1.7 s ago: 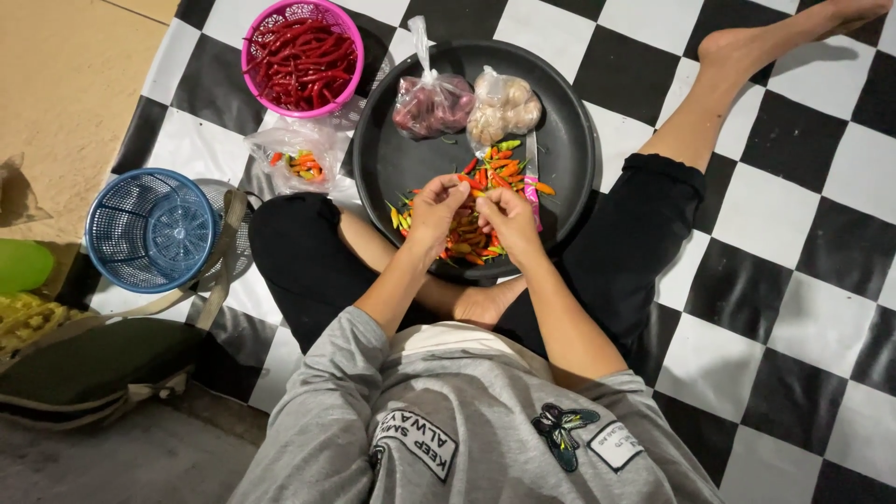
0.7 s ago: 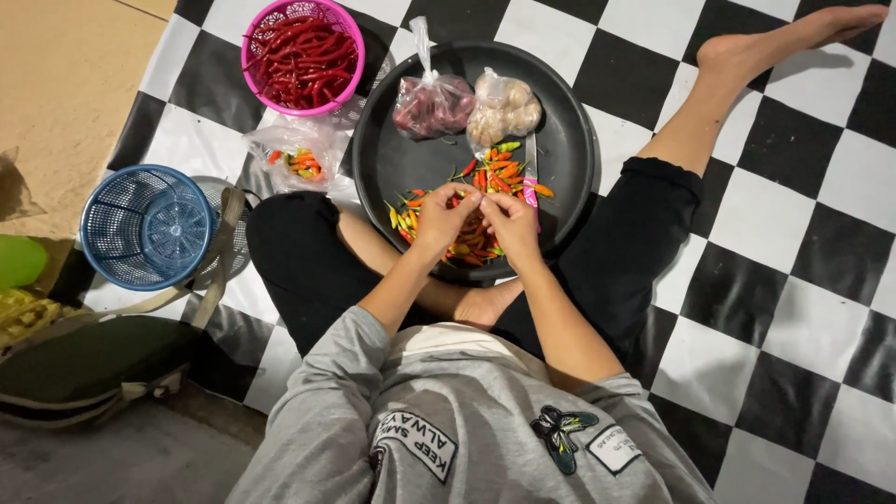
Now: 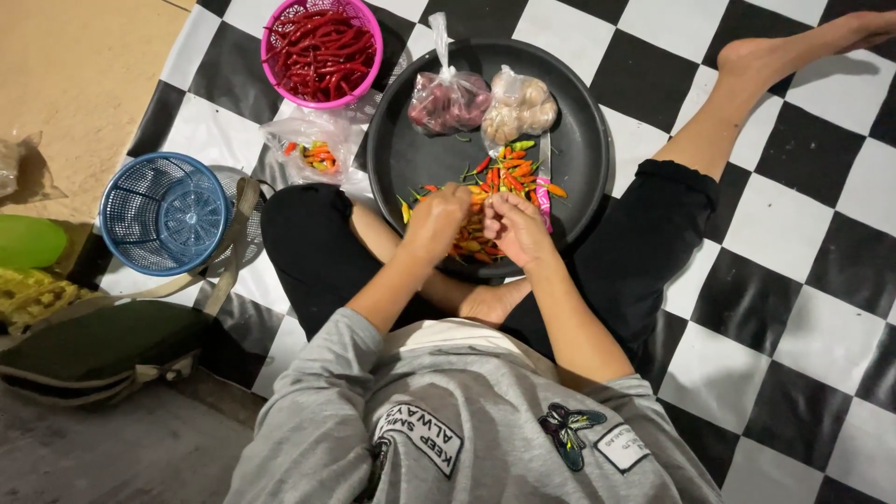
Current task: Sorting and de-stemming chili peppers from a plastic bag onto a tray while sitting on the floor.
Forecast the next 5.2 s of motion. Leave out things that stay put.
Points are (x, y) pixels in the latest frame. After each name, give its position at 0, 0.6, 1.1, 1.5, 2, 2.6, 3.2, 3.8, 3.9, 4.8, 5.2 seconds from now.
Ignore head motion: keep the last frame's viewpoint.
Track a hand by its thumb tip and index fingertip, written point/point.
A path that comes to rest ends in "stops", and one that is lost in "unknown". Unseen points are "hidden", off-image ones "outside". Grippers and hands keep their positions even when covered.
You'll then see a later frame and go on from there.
left hand: (459, 199)/(461, 201) (294, 146)/(290, 131) (276, 137)/(279, 124) (303, 139)/(284, 112) (471, 168)/(470, 166) (494, 191)/(491, 181) (407, 149)/(405, 145) (404, 179)/(402, 170) (428, 195)/(425, 193) (465, 194)/(465, 176) (471, 191)/(472, 179)
right hand: (494, 199)/(492, 203) (504, 198)/(505, 201) (496, 204)/(497, 204) (491, 219)/(491, 213) (491, 211)/(490, 207) (501, 194)/(497, 196) (514, 192)/(516, 192) (485, 222)/(472, 222) (498, 214)/(488, 186) (510, 204)/(508, 182) (491, 203)/(489, 197)

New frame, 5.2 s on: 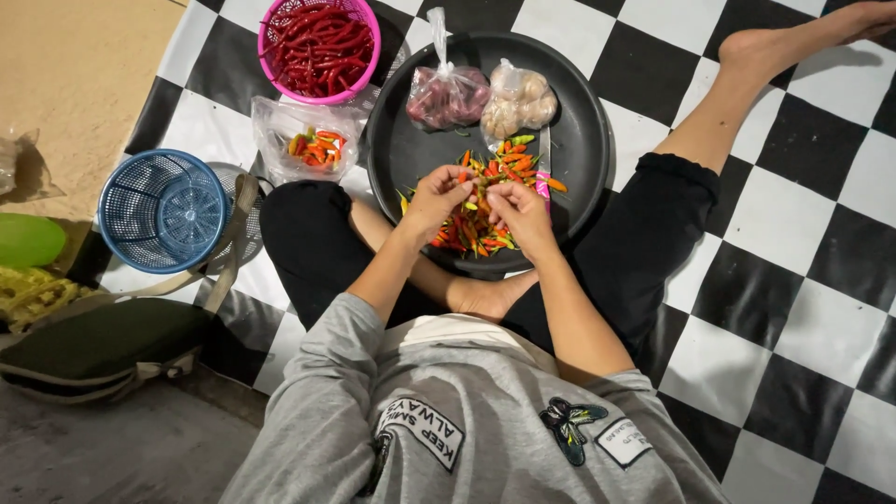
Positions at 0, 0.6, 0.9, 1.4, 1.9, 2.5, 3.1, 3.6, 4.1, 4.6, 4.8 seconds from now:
left hand: (470, 184)/(472, 171) (468, 175)/(469, 171) (475, 178)/(469, 176) (486, 202)/(484, 189) (489, 201)/(490, 192) (482, 205)/(476, 201) (483, 211)/(480, 207) (481, 201)/(480, 199) (487, 194)/(485, 187) (481, 186)/(479, 181) (480, 179)/(476, 192)
right hand: (491, 196)/(489, 190) (495, 192)/(493, 185) (483, 201)/(483, 195) (493, 192)/(493, 191) (508, 181)/(510, 190) (492, 194)/(492, 186) (502, 184)/(502, 183) (525, 173)/(533, 180) (503, 183)/(500, 184) (495, 184)/(494, 189) (498, 184)/(498, 192)

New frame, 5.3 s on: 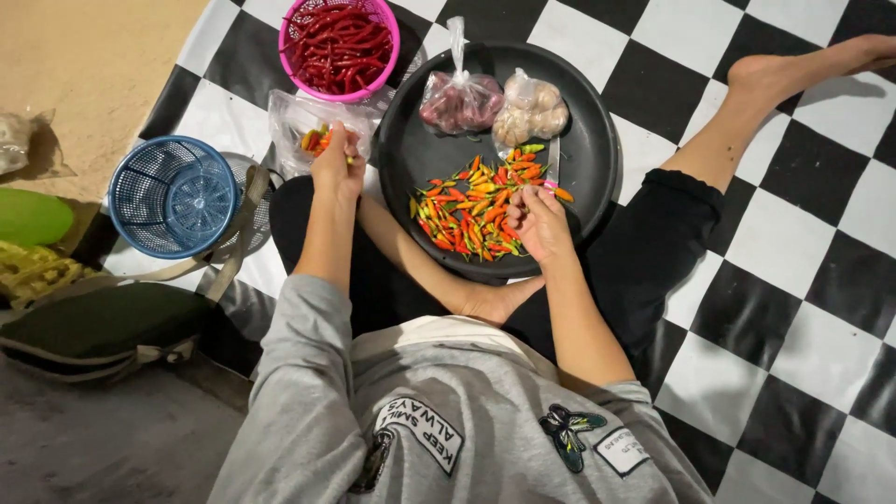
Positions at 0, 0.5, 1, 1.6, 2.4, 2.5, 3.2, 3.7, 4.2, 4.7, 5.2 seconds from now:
left hand: (335, 119)/(339, 134) (451, 158)/(450, 145) (480, 190)/(483, 180) (486, 197)/(489, 186) (498, 202)/(496, 191) (499, 200)/(495, 194) (482, 191)/(475, 193) (394, 144)/(392, 142) (407, 142)/(406, 145) (475, 195)/(477, 182) (475, 189)/(473, 174)
right hand: (528, 185)/(528, 193) (504, 201)/(500, 194) (503, 196)/(503, 189) (519, 188)/(516, 196) (507, 196)/(507, 195) (502, 198)/(503, 196) (494, 203)/(496, 201) (512, 195)/(513, 195) (520, 197)/(518, 194) (520, 195)/(519, 193) (504, 195)/(505, 191)

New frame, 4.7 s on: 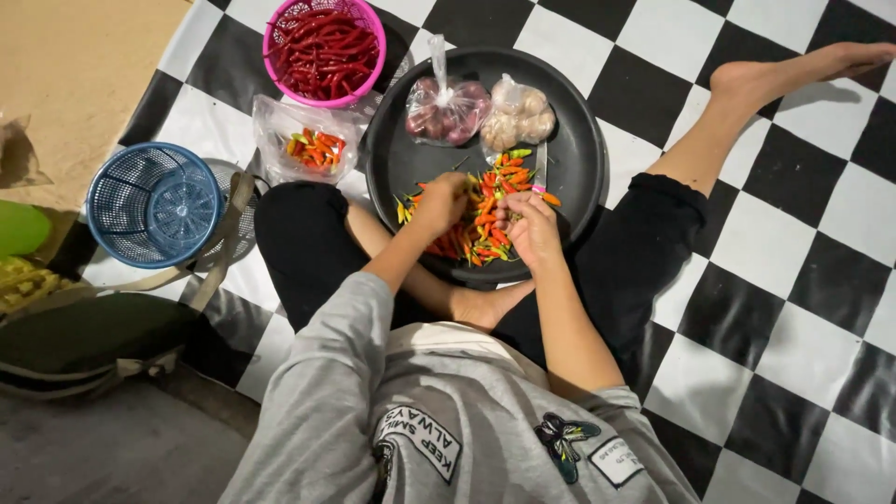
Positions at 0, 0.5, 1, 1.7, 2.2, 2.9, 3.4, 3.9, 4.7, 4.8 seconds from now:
left hand: (466, 199)/(469, 186) (467, 194)/(465, 179) (476, 208)/(482, 188) (476, 207)/(467, 165) (487, 232)/(483, 181) (476, 228)/(481, 181) (461, 220)/(477, 175) (472, 204)/(486, 167) (465, 173)/(468, 164) (469, 174)/(473, 164)
right hand: (513, 200)/(511, 198) (497, 201)/(497, 196) (500, 195)/(498, 198) (521, 198)/(520, 194) (485, 215)/(487, 208) (509, 191)/(504, 208) (486, 211)/(487, 208) (496, 201)/(497, 200) (489, 200)/(488, 201) (489, 204)/(488, 203)

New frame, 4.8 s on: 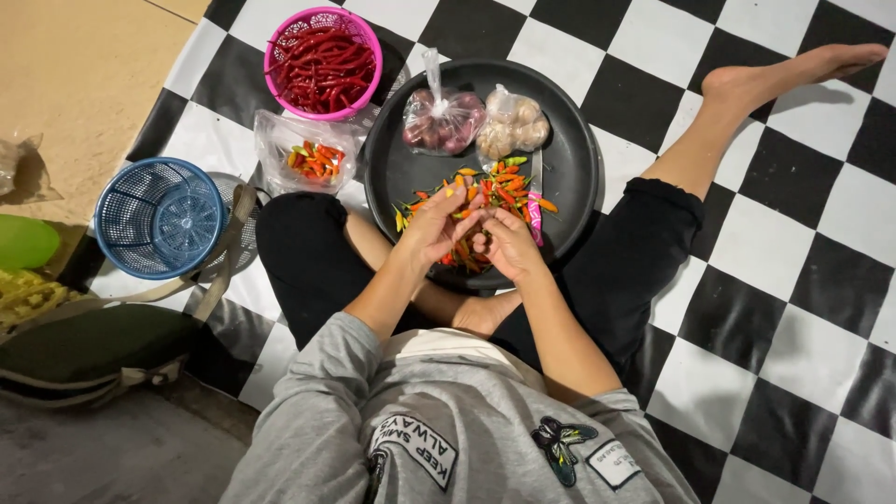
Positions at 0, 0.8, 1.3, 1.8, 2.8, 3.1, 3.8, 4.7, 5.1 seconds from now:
knife with pink handle: (535, 196) (535, 196) (535, 196) (535, 196) (535, 196) (535, 196) (535, 196) (540, 212) (517, 227)
left hand: (462, 188)/(466, 179) (478, 216)/(473, 209) (471, 224)/(473, 209) (357, 176)/(364, 174) (426, 187)/(422, 176) (435, 196)/(431, 184) (398, 155)/(402, 157) (356, 145)/(333, 114) (347, 135)/(315, 105)
right hand: (482, 216)/(481, 216) (480, 215)/(487, 223) (490, 208)/(491, 214) (492, 203)/(494, 210) (498, 178)/(495, 170) (487, 187)/(495, 183) (467, 213)/(479, 213) (550, 232)/(566, 212) (530, 250)/(529, 231)

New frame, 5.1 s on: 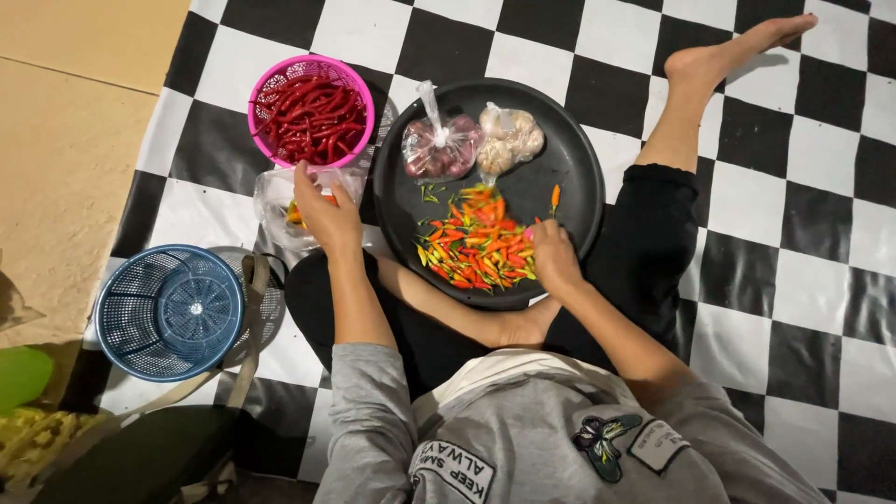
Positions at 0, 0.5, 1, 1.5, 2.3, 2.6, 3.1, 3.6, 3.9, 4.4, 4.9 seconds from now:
knife with pink handle: (526, 234) (530, 229) (535, 224) (530, 192) stops
small pale green chili: hidden hidden hidden hidden (460, 195) (456, 192) (303, 193) hidden hidden hidden hidden
small red chili: hidden hidden hidden hidden hidden hidden hidden hidden hidden (444, 206) (368, 178)
left hand: (339, 181)/(303, 158) (336, 181)/(306, 160) (336, 180)/(307, 159) (336, 176)/(309, 165) (459, 200)/(456, 187) (454, 199)/(451, 186) (329, 195)/(328, 186) (334, 206)/(323, 193) (356, 191)/(346, 168) (442, 212)/(446, 200) (370, 186)/(375, 185)
right hand: (539, 251)/(534, 233) (594, 206)/(595, 217) (550, 230)/(544, 221) (472, 206)/(466, 196) (474, 198)/(474, 190) (473, 187)/(473, 190) (503, 196)/(512, 188) (460, 213)/(460, 202) (462, 212)/(467, 202) (449, 198)/(453, 201) (465, 198)/(471, 192)

